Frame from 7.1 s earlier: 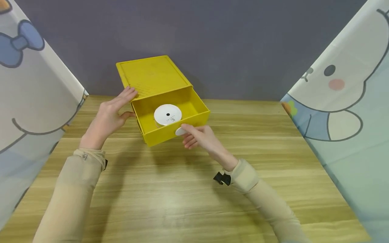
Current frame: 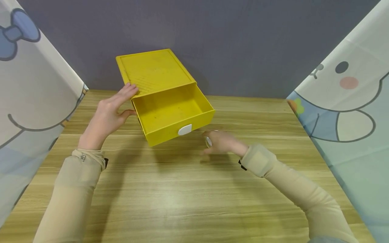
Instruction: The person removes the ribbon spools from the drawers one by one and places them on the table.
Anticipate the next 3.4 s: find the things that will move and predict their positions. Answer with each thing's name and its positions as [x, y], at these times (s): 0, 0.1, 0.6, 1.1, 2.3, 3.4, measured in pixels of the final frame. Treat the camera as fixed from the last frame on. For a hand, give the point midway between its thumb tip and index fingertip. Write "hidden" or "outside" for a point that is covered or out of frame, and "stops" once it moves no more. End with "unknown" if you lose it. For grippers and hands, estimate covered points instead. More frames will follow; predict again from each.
yellow top drawer: [176, 122] [176, 122] [176, 122] [176, 123] [173, 116] [169, 108]
right hand: [201, 145] [199, 146] [186, 145] [183, 134] [175, 121] [168, 108]

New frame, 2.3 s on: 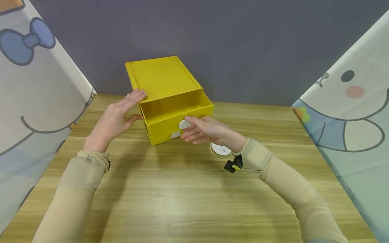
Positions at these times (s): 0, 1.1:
yellow top drawer: [179, 121] [175, 112]
right hand: [181, 125] [175, 113]

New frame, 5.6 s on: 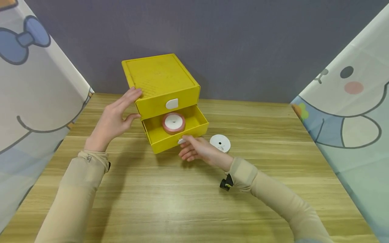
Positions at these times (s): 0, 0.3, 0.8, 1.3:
pink ribbon spool: [174, 123] [174, 124] [176, 129] [177, 131]
right hand: [179, 143] [180, 146] [184, 152] [184, 154]

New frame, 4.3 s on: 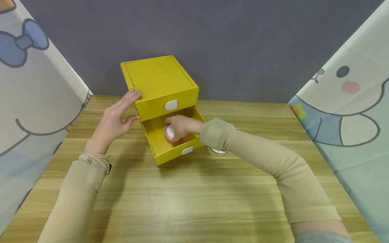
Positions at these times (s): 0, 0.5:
pink ribbon spool: [174, 132] [182, 122]
right hand: [166, 135] [173, 123]

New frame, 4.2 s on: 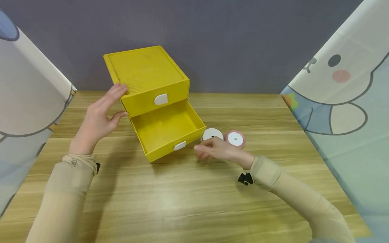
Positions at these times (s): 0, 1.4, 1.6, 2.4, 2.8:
yellow middle drawer: [171, 137] [165, 129] [164, 126] [160, 120] [159, 118]
right hand: [195, 152] [166, 134] [164, 129] [159, 121] [158, 120]

